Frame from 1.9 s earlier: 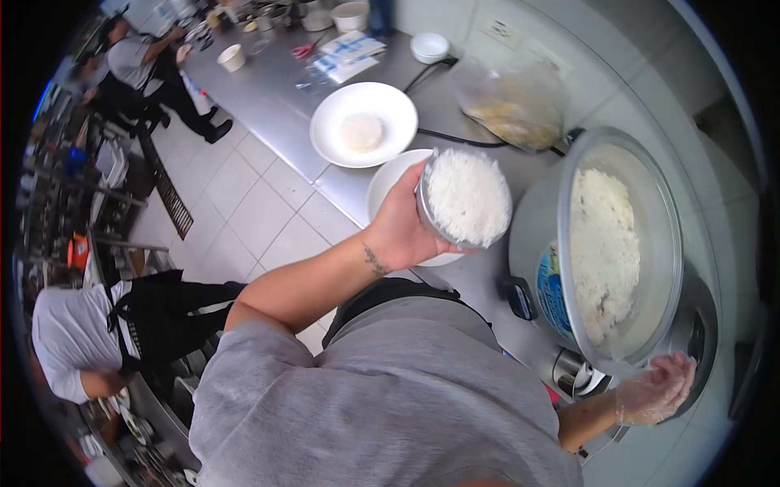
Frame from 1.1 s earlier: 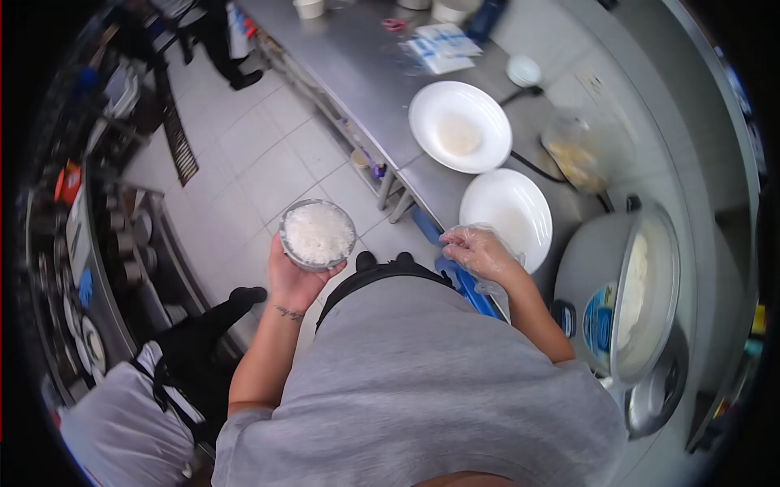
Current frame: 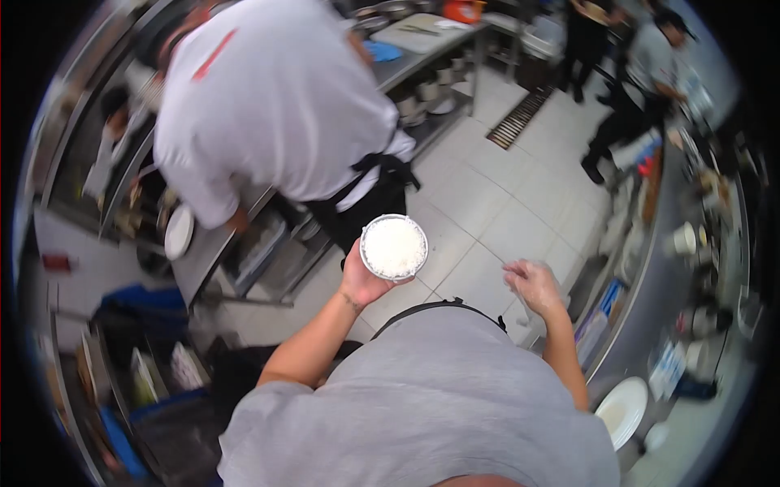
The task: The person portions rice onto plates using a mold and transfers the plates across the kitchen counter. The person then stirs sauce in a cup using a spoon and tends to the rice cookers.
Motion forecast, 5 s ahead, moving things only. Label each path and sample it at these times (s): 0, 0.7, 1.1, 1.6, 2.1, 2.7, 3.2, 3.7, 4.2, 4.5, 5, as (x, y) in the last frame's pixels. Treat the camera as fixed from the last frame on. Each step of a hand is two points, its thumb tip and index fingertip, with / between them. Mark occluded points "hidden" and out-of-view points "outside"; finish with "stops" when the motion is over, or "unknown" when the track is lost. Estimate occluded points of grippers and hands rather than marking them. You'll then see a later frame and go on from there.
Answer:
small metal rice mold: (394, 247) (237, 258) (216, 224) hidden hidden hidden hidden hidden hidden hidden hidden
clear plastic sauce cup: (713, 279) (713, 279) (713, 279) (713, 279) (713, 279) (713, 279) (713, 279) (713, 279) (710, 271) (707, 266) (696, 302)
left hand: (366, 233)/(400, 229) (228, 269)/(231, 254) (213, 250)/(223, 243) (414, 299)/(414, 305) (463, 451)/outside outside (612, 471)/outside (680, 309)/(686, 293) (707, 276)/(713, 265) (699, 273)/(700, 265) (679, 318)/(701, 292)
right hand: (510, 278)/(509, 270) (507, 266)/(506, 266) (498, 254)/(498, 252) (485, 264)/(489, 263) (541, 372)/(546, 368) outside outside (622, 404)/(626, 400) (661, 359)/(659, 362) (670, 334)/(670, 337) (676, 310)/(692, 311)

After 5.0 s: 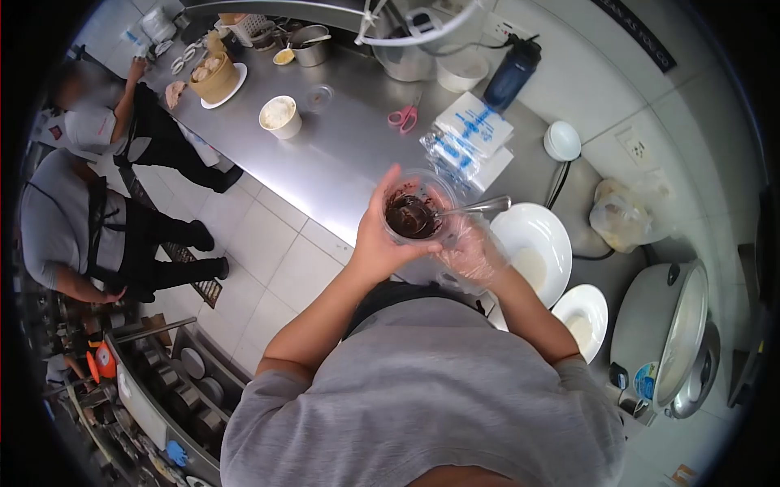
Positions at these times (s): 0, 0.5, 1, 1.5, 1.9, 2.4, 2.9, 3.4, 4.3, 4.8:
clear plastic sauce cup: (417, 208) (506, 277) (534, 292) (537, 281) (532, 270) (554, 283) (603, 402) (598, 392) (430, 218) (351, 107)
metal spoon: (469, 209) (588, 349) (612, 370) (599, 305) (604, 265) (606, 230) (669, 313) (658, 303) (493, 176) (360, 85)
left hand: (438, 250)/(395, 170) (517, 289)/(486, 240) (526, 293)/(529, 260) (532, 286)/(535, 247) (528, 279)/(528, 231) (552, 311)/(550, 232) (578, 416)/(630, 356) (574, 409)/(621, 343) (458, 258)/(408, 173) (366, 122)/(337, 100)
right hand: (424, 249)/(427, 196) (571, 338)/(579, 334) (565, 360)/(574, 352) (621, 278)/(612, 270) (632, 244)/(618, 239) (650, 206)/(639, 203) (721, 217)/(701, 198) (710, 205)/(685, 172) (643, 269)/(639, 222) (566, 254)/(570, 242)

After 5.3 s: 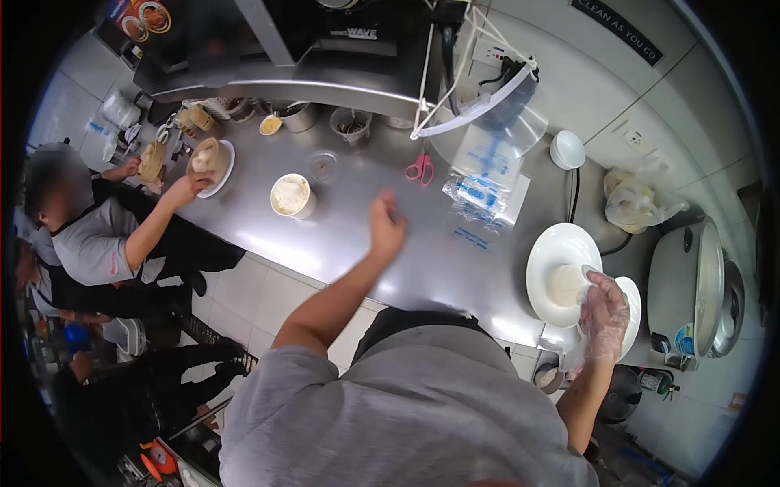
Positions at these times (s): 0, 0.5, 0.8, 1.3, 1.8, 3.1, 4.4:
left hand: (399, 219)/(391, 195) (424, 355)/(520, 266) (424, 264)/(418, 252) (392, 405)/(387, 405) (442, 432)/(439, 432) outside/(416, 485) (437, 471)/(439, 473)
right hand: (590, 287)/(591, 279) (535, 277)/(532, 273) (463, 288)/(463, 289) (451, 335)/(451, 329) (485, 350)/(483, 344) (466, 377)/(464, 372) (465, 363)/(462, 359)

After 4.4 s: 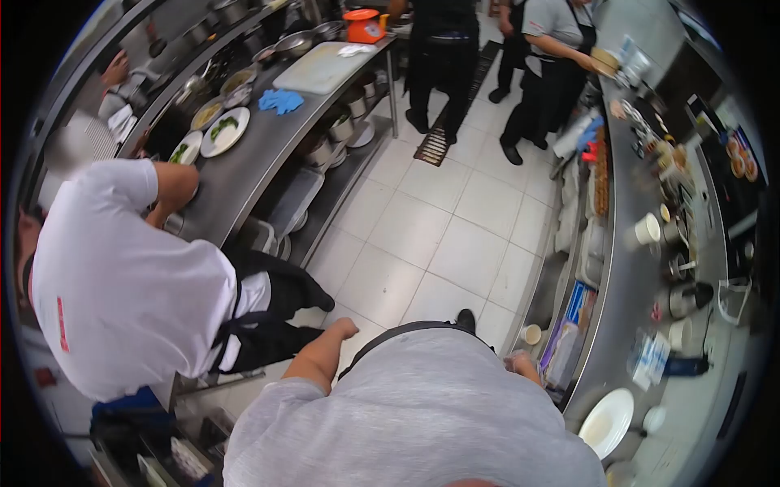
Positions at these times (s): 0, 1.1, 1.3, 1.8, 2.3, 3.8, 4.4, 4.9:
left hand: (360, 332)/(350, 334) (406, 368)/(401, 378) (412, 349)/(405, 354) (426, 347)/(422, 341) (433, 359)/(428, 355) outside outside outside
right hand: (505, 364)/(506, 362) (546, 307)/(543, 307) (540, 312)/(541, 309) (506, 353)/(511, 357) (537, 418)/(535, 417) outside unknown

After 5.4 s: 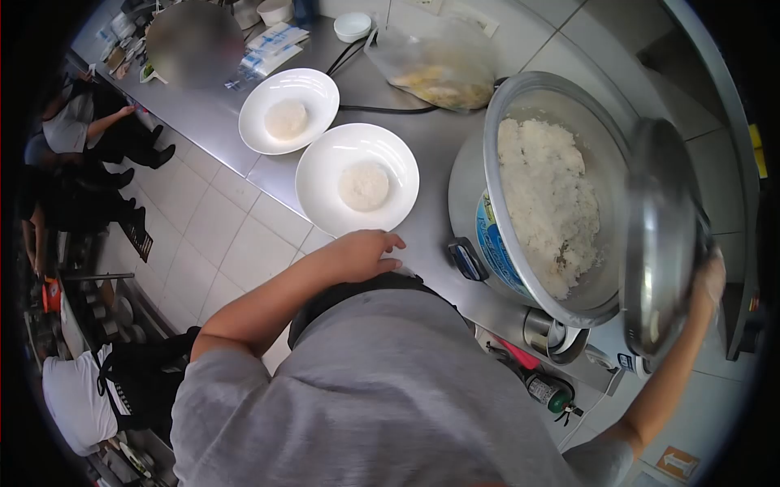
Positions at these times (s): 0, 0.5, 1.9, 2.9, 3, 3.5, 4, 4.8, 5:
steel rice cooker lid: (664, 241) (581, 187) hidden hidden hidden hidden hidden hidden hidden
round white plate: hidden hidden hidden hidden hidden (244, 418) (209, 445) (193, 477) (193, 477)
left hand: (396, 265)/(399, 248) (298, 297)/(291, 287) (328, 412)/(334, 413) (237, 425)/(236, 420) (236, 426)/(235, 422) (244, 420)/(243, 418) (225, 473)/(226, 465) outside outside
right hand: (713, 258)/(715, 243) (639, 181)/(639, 161) (201, 311)/(197, 307) (263, 337)/(263, 333) (271, 331)/(271, 327) (271, 338)/(272, 334) (195, 439)/(195, 428) outside outside

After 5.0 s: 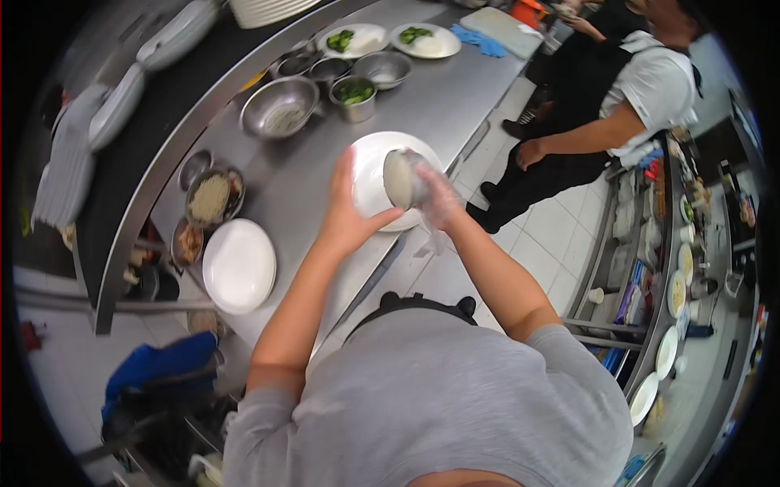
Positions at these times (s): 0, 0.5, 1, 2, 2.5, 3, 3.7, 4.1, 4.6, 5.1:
small metal rice mold: (406, 179) (425, 201) hidden hidden hidden hidden hidden hidden hidden hidden
blue water bottle: (698, 330) (698, 330) (698, 330) (698, 330) (704, 347) (696, 368) (678, 399) (685, 384) (682, 396) (719, 395)
black bottle cap: hidden hidden (711, 333) (711, 333) (713, 347) (719, 361) (696, 409) (700, 400) (707, 408) (715, 418)
left hand: (397, 213)/(349, 151) (412, 289)/(410, 258) (624, 354)/(631, 346) (696, 340)/(702, 327) (703, 351)/(709, 343) (699, 361)/(702, 366) (682, 403)/(683, 403) (682, 392)/(695, 386) (686, 397)/(690, 397) unknown
right hand: (424, 161)/(405, 153) (478, 259)/(491, 228) (587, 410)/(585, 410) (673, 390)/(668, 393) (690, 377)/(686, 381) (717, 371)/(714, 371) (707, 397)/(706, 391) (690, 410)/(697, 405) (687, 417)/(698, 409) (698, 425)/(704, 430)

